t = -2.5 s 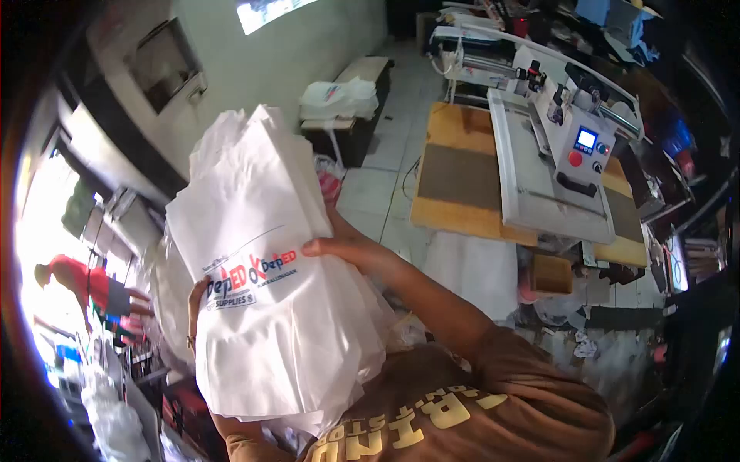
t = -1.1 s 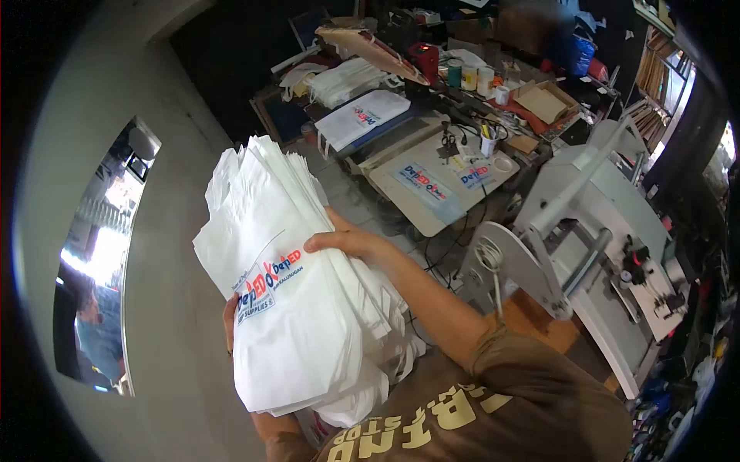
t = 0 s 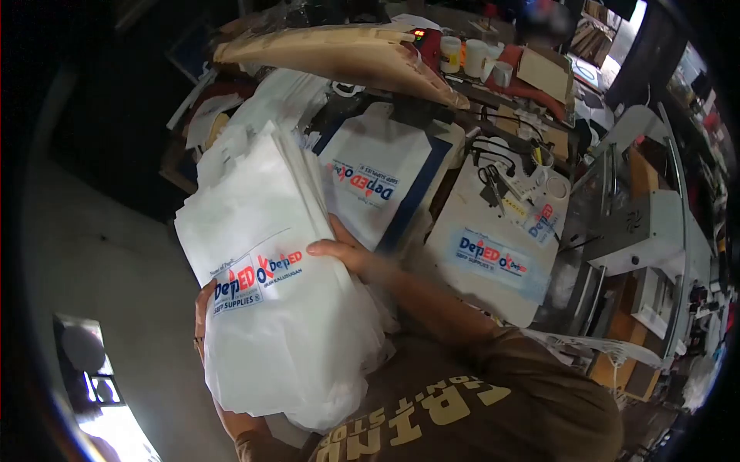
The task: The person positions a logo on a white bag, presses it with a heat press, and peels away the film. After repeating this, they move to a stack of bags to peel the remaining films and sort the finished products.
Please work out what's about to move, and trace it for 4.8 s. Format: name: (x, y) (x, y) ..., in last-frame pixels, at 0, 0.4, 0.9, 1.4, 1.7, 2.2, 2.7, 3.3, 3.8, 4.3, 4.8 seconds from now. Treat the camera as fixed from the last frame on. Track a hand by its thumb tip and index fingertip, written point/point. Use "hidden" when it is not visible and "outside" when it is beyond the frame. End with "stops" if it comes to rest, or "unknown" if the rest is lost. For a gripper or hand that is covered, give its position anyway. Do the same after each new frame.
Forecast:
stack of white printed bags: (281, 275) (285, 208) (310, 204) (322, 198) (323, 210) (310, 204) (325, 217) stops
white DepED tote bag: hidden hidden hidden hidden hidden hidden (297, 207) (348, 403) outside (363, 461) (363, 461)
white DepED tote bag: hidden hidden hidden hidden hidden hidden hidden (314, 187) (314, 187) (314, 187) (301, 208)
left hand: (213, 275)/(237, 275) (236, 182)/(249, 189) (297, 149)/(305, 158) (314, 151)/(320, 158) (328, 161)/(338, 162) (300, 152)/(311, 137) (265, 147)/(263, 144) (294, 435)/(309, 458) (335, 404)/(354, 416) (299, 229)/(308, 199) (276, 279)/(284, 270)
right hand: (311, 246)/(317, 215) (331, 224)/(353, 200) (318, 255)/(354, 246) (300, 249)/(343, 255) (295, 252)/(340, 265) (296, 247)/(345, 267) (296, 249)/(338, 269) (315, 446)/(334, 443) outside outside/(336, 457) (305, 271)/(326, 278)

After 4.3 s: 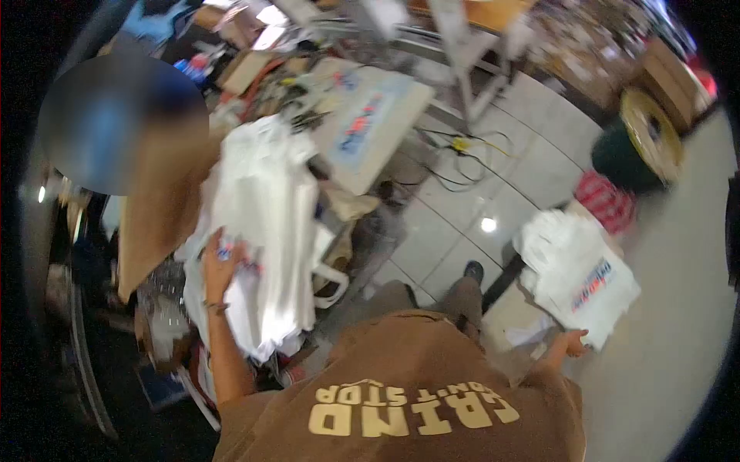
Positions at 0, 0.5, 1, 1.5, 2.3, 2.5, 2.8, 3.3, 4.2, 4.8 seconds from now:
white DepED tote bag: (252, 248) (255, 258) (402, 222) (591, 279) (572, 289) stops
white DepED tote bag: hidden hidden (245, 252) (245, 252) (245, 252) (250, 264) (250, 261) (256, 262) (257, 268) (253, 270)
clear transfer film: hidden hidden hidden hidden (233, 263) (233, 263) (229, 263) (251, 260) (251, 245) (219, 241)
left hand: (245, 244)/(230, 230) (275, 280)/(272, 271) (255, 260)/(242, 238) (253, 255)/(242, 235) (246, 270)/(244, 253) (261, 294)/(251, 268) (269, 288)/(260, 271) (253, 253)/(255, 252) (227, 208)/(230, 209) (197, 252)/(195, 250)
right hand: (588, 318)/(578, 323) (278, 250)/(296, 237) (491, 237)/(498, 227) (586, 306)/(594, 319) (295, 275)/(304, 262) (264, 271)/(272, 263) (274, 266)/(281, 254) (279, 273)/(289, 244) (286, 280)/(285, 245) (282, 272)/(282, 236)

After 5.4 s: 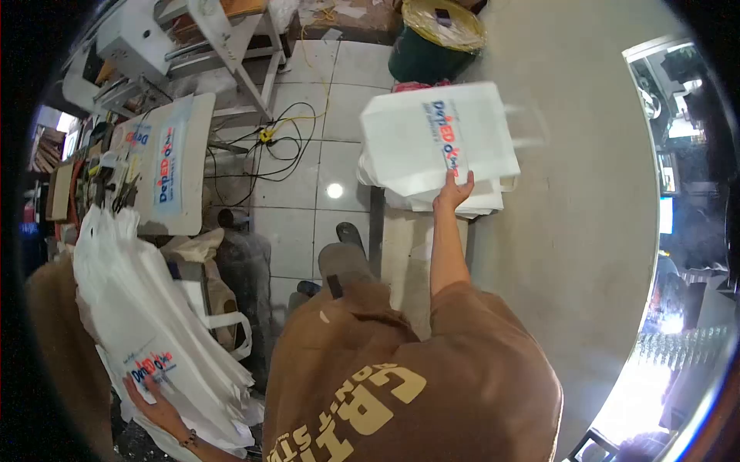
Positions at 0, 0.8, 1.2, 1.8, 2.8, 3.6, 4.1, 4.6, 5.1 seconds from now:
white DepED tote bag: (439, 139) (464, 158) (464, 158) (464, 158) (464, 158) hidden hidden hidden hidden
white DepED tote bag: (148, 358) (148, 358) (158, 365) (165, 375) (165, 380) (439, 200) (418, 232) stops
clear transfer film: (150, 367) (150, 367) (151, 365) (163, 360) (178, 414) hidden hidden hidden hidden
left hand: (144, 377)/(126, 374) (175, 330)/(153, 326) (204, 347)/(179, 334) (159, 326)/(163, 327) (166, 424)/(161, 421) (175, 410)/(162, 405) (175, 398)/(162, 400) (184, 416)/(167, 406) (167, 405)/(164, 402)
right hand: (446, 165)/(467, 164) (392, 176)/(398, 169) (198, 327)/(189, 313) (205, 324)/(199, 311) (189, 309)/(185, 284) (452, 223)/(456, 229) (442, 217)/(452, 217) (178, 399)/(169, 376) (184, 402)/(177, 384)

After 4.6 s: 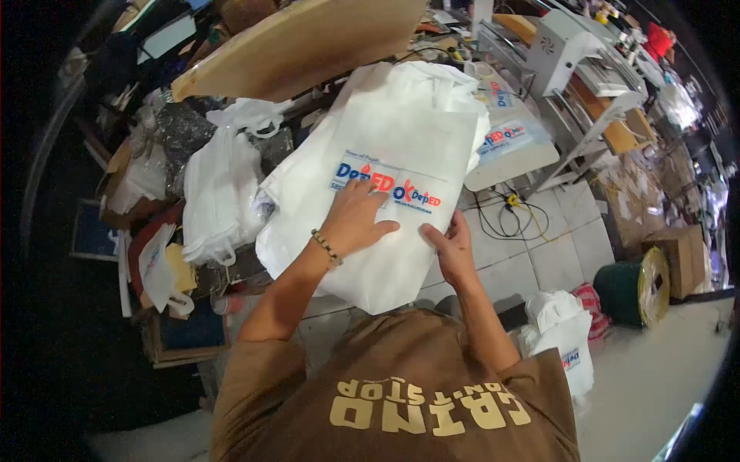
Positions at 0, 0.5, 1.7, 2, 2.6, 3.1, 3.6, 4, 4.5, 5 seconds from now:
white DepED tote bag: (391, 199) (391, 201) (465, 216) (434, 184) (449, 185) (571, 339) (559, 359) stops
white DepED tote bag: hidden hidden (353, 151) (353, 151) (353, 151) (353, 151) (353, 151) (394, 177) (397, 183) (404, 188)
clear transfer film: (387, 185) (407, 193) (229, 232) (231, 294) hidden hidden hidden hidden hidden hidden
clear transfer film: hidden hidden hidden hidden hidden (392, 162) (392, 162) (420, 165) (417, 170) (384, 161)
left hand: (396, 225)/(387, 195) (417, 205)/(417, 200) (206, 200)/(208, 203) (210, 258)/(211, 263) (333, 200)/(331, 179) (336, 193)/(335, 171) (383, 203)/(369, 173) (420, 209)/(408, 180) (428, 182)/(423, 178) (391, 127)/(387, 133)
right hand: (429, 221)/(438, 204) (436, 233)/(442, 218) (528, 218)/(530, 204) (486, 190)/(487, 180) (510, 197)/(507, 194) (560, 369)/(552, 378) (546, 378)/(536, 388) (463, 217)/(459, 201) (449, 214)/(450, 196) (451, 221)/(453, 202)

